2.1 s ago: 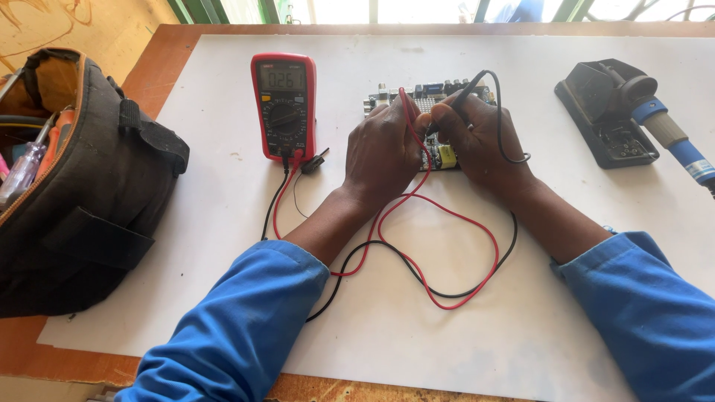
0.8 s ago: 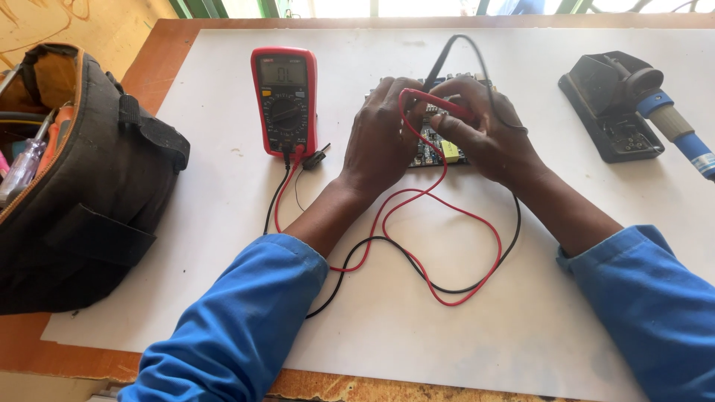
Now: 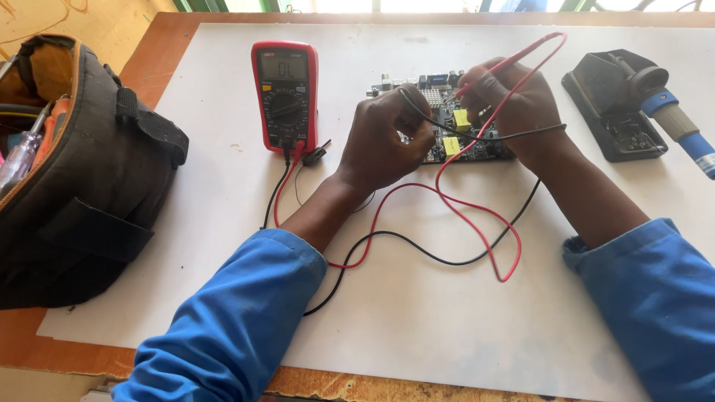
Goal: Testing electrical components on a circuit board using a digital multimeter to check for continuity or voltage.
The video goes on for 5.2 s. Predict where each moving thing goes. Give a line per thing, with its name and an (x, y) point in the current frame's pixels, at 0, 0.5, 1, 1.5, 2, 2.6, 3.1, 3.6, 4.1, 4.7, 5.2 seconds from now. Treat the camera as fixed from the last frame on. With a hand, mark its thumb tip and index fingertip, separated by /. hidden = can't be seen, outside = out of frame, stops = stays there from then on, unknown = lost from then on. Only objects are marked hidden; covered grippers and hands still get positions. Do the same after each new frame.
red multimeter test probe: (483, 77) (473, 89) (472, 90) (472, 90) (468, 93) stops
right hand: (470, 70)/(463, 90) (452, 97)/(448, 115) (446, 100)/(446, 116) (445, 100)/(446, 119) (444, 104)/(444, 118) (443, 105)/(443, 114) (443, 105)/(440, 111) (444, 97)/(441, 110) (444, 97)/(442, 112) (446, 98)/(444, 115) (440, 102)/(439, 110)

